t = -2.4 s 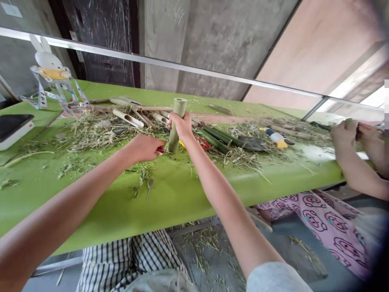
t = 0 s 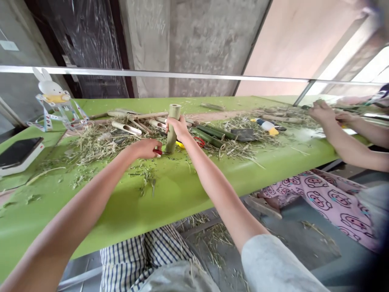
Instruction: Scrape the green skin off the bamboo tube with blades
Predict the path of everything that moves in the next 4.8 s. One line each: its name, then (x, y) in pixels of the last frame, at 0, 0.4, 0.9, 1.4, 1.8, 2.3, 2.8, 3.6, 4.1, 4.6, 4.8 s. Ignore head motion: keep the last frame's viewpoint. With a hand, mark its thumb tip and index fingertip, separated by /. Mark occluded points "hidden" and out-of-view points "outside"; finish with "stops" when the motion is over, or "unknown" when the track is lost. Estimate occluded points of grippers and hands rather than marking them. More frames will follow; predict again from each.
scraped pale green bamboo tube: (173, 129) (186, 134) (188, 133) (185, 131) (179, 131) (171, 131) stops
red utility knife: (158, 152) (155, 146) (157, 139) (158, 146) (162, 150) (160, 149) (163, 149) (163, 151) (158, 150) stops
left hand: (159, 154)/(161, 151) (154, 150)/(156, 148) (159, 141)/(158, 140) (161, 149)/(158, 151) (163, 151)/(157, 153) (159, 152)/(163, 151) (158, 153)/(161, 154) (161, 155)/(162, 154) (155, 152)/(159, 151) unknown
right hand: (167, 120)/(169, 122) (190, 122)/(191, 124) (194, 123)/(195, 126) (186, 119)/(188, 121) (177, 117)/(178, 122) (160, 118)/(166, 123) stops

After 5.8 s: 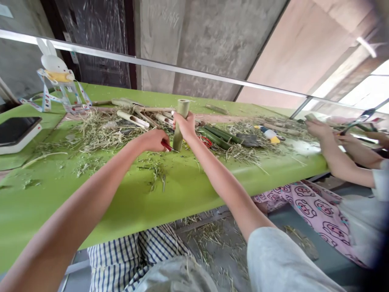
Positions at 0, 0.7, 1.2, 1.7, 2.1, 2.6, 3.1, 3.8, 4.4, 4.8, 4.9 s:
left hand: (166, 151)/(169, 150) (166, 147)/(168, 147) (164, 150)/(166, 150) (163, 146)/(167, 145) (166, 147)/(168, 146) (162, 150)/(164, 149) (164, 148)/(165, 147) (161, 148)/(160, 148) stops

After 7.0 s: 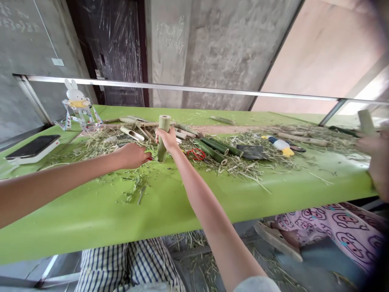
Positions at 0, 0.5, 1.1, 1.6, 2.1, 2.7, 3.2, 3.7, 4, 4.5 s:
red utility knife: (150, 158) (151, 159) (149, 156) (152, 157) (150, 154) (150, 158) (151, 162) (154, 161) (152, 155) (157, 158)
left hand: (147, 161)/(146, 158) (150, 160)/(150, 161) (148, 160)/(144, 159) (146, 155)/(150, 158) (146, 157)/(150, 158) (150, 161)/(146, 160) (153, 163)/(147, 165) (154, 166)/(149, 167) (153, 160)/(149, 158) (158, 161)/(147, 163)

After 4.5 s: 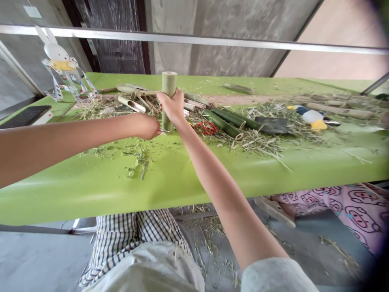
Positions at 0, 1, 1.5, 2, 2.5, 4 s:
red utility knife: (159, 131) (151, 128) (154, 129) hidden hidden (160, 134)
left hand: (160, 133)/(148, 135) (151, 130)/(146, 128) (156, 135)/(150, 135) unknown

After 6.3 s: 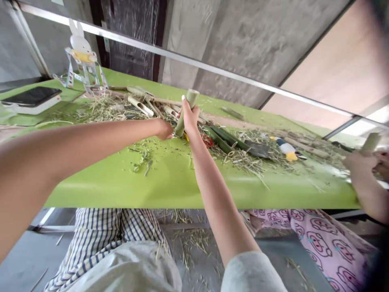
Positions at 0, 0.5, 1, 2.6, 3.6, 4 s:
scraped pale green bamboo tube: (185, 114) (184, 112) (193, 114) (161, 139) stops
red utility knife: (172, 135) (169, 135) (161, 133) (137, 117) (140, 120) (131, 109)
left hand: (172, 139)/(168, 137) (174, 137)/(172, 134) (165, 136)/(160, 135) (138, 121)/(135, 123) (139, 122)/(137, 124) (135, 116)/(131, 108)

